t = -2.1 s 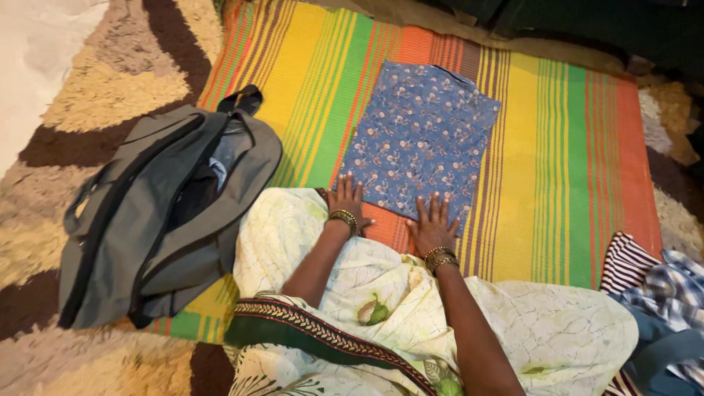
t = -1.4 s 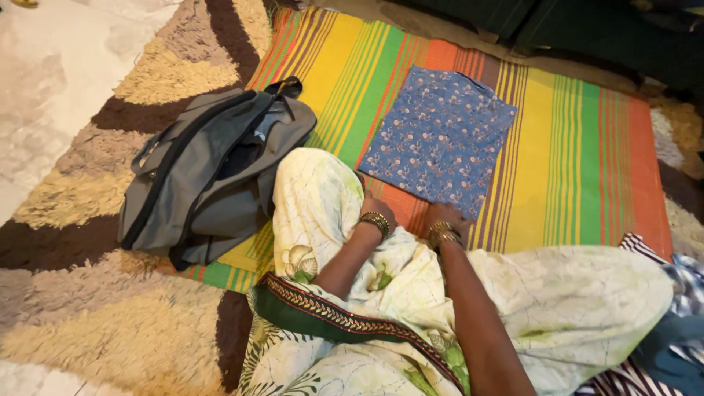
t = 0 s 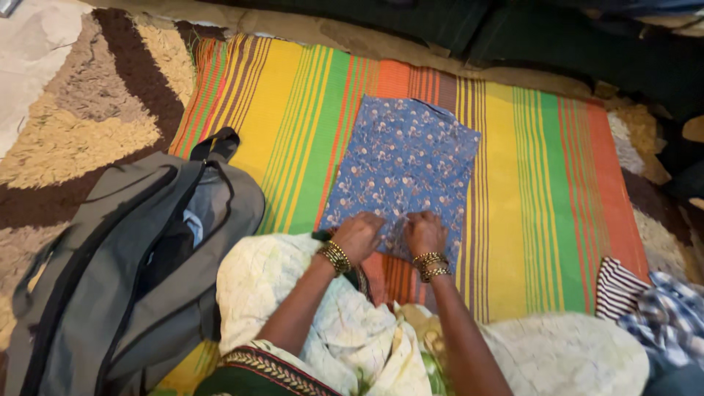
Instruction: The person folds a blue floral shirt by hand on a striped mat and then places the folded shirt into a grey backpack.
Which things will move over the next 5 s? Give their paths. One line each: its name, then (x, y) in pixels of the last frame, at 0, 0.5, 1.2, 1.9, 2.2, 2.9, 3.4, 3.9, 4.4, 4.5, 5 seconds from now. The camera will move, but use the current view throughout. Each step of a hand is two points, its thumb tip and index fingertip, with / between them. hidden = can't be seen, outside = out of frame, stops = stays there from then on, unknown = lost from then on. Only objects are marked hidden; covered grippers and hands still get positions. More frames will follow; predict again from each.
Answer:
blue floral shirt: (405, 174) (398, 184) (398, 187) (402, 209) stops
left hand: (378, 237)/(381, 226) (397, 262)/(400, 233) (394, 263)/(399, 237) (391, 271)/(395, 248) (387, 278)/(391, 250) (384, 288)/(390, 253) (384, 281)/(388, 257) (344, 212)/(328, 200) (333, 219)/(330, 219) (330, 221)/(330, 222) (385, 240)/(385, 213)
right hand: (407, 227)/(410, 218) (423, 121)/(426, 104) (426, 114)/(423, 111) (406, 250)/(408, 236) (402, 255)/(404, 241) (411, 239)/(410, 240) (406, 262)/(404, 256) (407, 260)/(405, 253) (409, 260)/(408, 255) (409, 261)/(409, 255) (422, 232)/(430, 216)

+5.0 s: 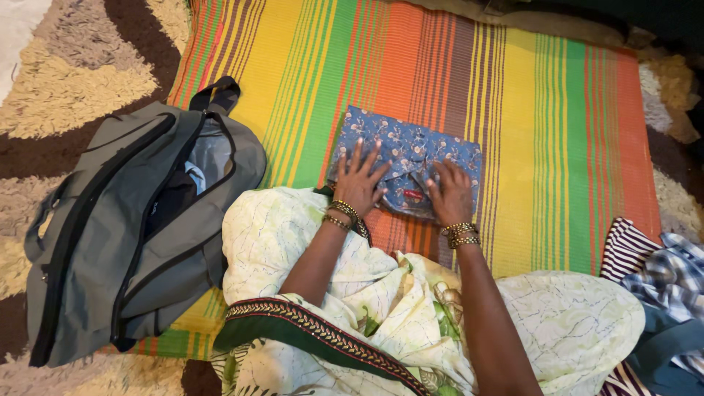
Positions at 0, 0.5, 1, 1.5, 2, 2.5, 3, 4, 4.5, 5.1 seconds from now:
left hand: (385, 190)/(386, 164) (384, 201)/(381, 174) (359, 190)/(369, 181) (359, 196)/(367, 174) (358, 186)/(365, 174) (362, 201)/(370, 177) (361, 190)/(367, 183) (390, 206)/(391, 197) (397, 181)/(408, 164) (386, 177)/(406, 168)
right hand: (423, 183)/(432, 167) (406, 201)/(422, 174) (406, 202)/(423, 173) (390, 203)/(393, 201) (389, 211)/(391, 204) (390, 213)/(390, 206) (384, 220)/(386, 205) (405, 204)/(411, 181) (413, 194)/(412, 188) (425, 172)/(425, 170)

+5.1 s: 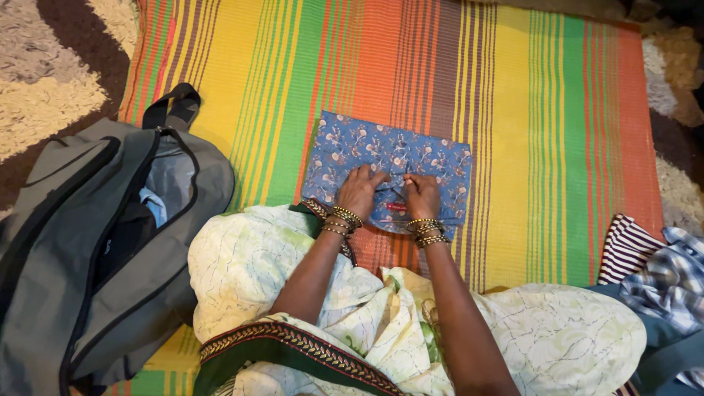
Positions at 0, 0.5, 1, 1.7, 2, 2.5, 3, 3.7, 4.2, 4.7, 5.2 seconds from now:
left hand: (366, 190)/(386, 180) (363, 192)/(384, 186) (376, 197)/(386, 181) (379, 186)/(387, 179) (375, 186)/(386, 180) (378, 195)/(388, 194) (384, 191)/(388, 194) (383, 198)/(387, 194) stops
right hand: (408, 181)/(408, 177) (406, 183)/(406, 182) (406, 183)/(408, 182) (403, 183)/(406, 185) (402, 185)/(406, 184) (405, 187)/(405, 187) (400, 189)/(403, 189) (394, 186)/(400, 154) (397, 186)/(399, 156) (402, 189)/(394, 167) (399, 185)/(394, 165)

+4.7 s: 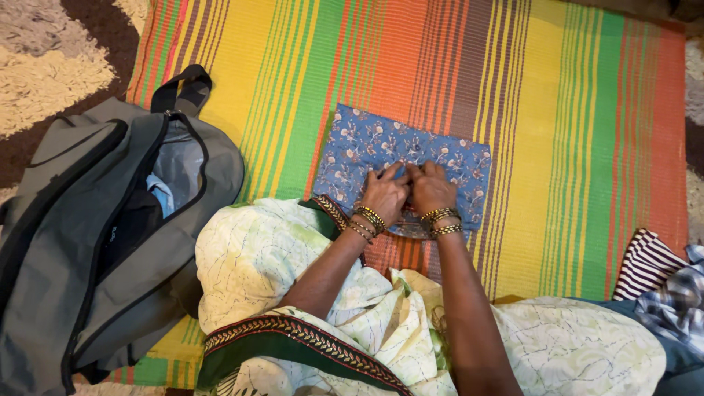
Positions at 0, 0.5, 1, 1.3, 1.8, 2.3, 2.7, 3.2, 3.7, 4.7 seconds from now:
blue floral shirt: (403, 173) (402, 173) (401, 171) (400, 171) (399, 171) (407, 171) (407, 172) (406, 174) (405, 180) (404, 187)
left hand: (395, 197)/(401, 195) (395, 199)/(402, 194) (392, 198)/(399, 197) (394, 197)/(400, 197) (392, 192)/(409, 183) (399, 176)/(397, 163) (399, 177)/(398, 172) (401, 203)/(404, 185) (413, 257)/(415, 246) (376, 215)/(363, 206)
right hand: (417, 190)/(409, 167) (413, 185)/(409, 165) (416, 181)/(419, 162) (416, 175)/(421, 148) (424, 179)/(420, 146) (439, 201)/(440, 189) (424, 196)/(426, 186) (466, 210)/(470, 200) (443, 211)/(441, 202) (383, 243)/(386, 233)

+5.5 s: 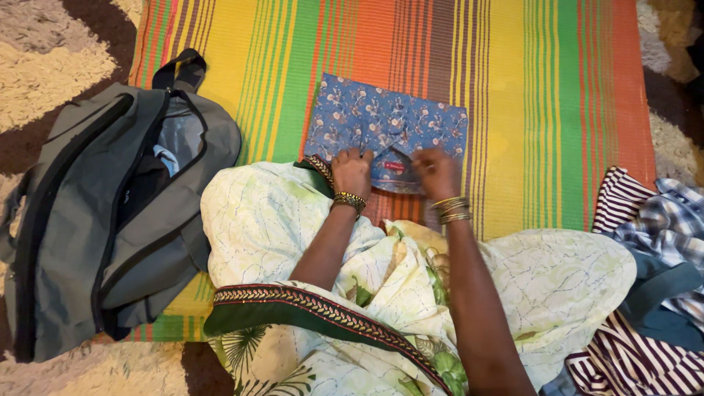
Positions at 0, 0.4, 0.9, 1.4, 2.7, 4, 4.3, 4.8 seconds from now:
blue floral shirt: (387, 134) (388, 135) (387, 134) (386, 133) (386, 133) (402, 132) (402, 144) (403, 144)
left hand: (365, 164)/(368, 159) (367, 166)/(367, 160) (397, 181)/(399, 174) (392, 181)/(396, 173) (332, 172)/(323, 163) (329, 152)/(323, 154) (325, 168)/(319, 170) (341, 171)/(319, 164)
right hand: (417, 165)/(419, 158) (459, 175)/(470, 162) (457, 175)/(469, 160) (449, 171)/(461, 158) (440, 171)/(457, 167) (473, 152)/(478, 145) (480, 162)/(482, 158) (476, 166)/(483, 168)

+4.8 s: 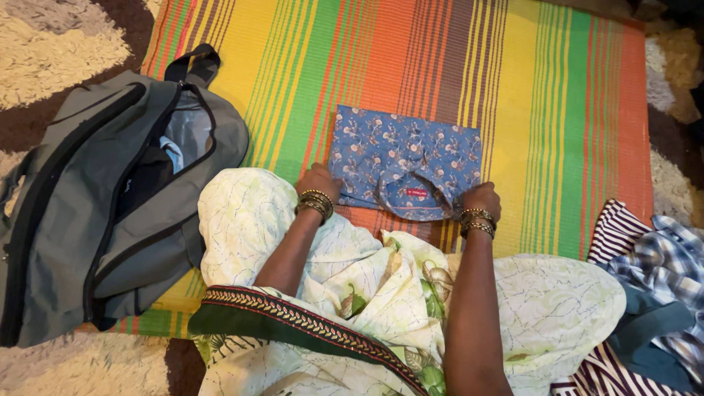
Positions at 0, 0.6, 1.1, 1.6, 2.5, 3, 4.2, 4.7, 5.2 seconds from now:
blue floral shirt: (406, 161) (421, 184) (409, 161) stops
left hand: (343, 181)/(321, 172) (331, 167)/(331, 170) (356, 151)/(343, 127) (391, 184)/(389, 153) (373, 175)/(351, 143) (373, 175)/(350, 143) (385, 185)/(361, 148) (377, 203)/(360, 162) (376, 216)/(362, 171)
right hand: (476, 189)/(482, 191) (516, 191)/(520, 176) (501, 165)/(500, 164) (421, 162)/(441, 145) (381, 181)/(397, 154) stops

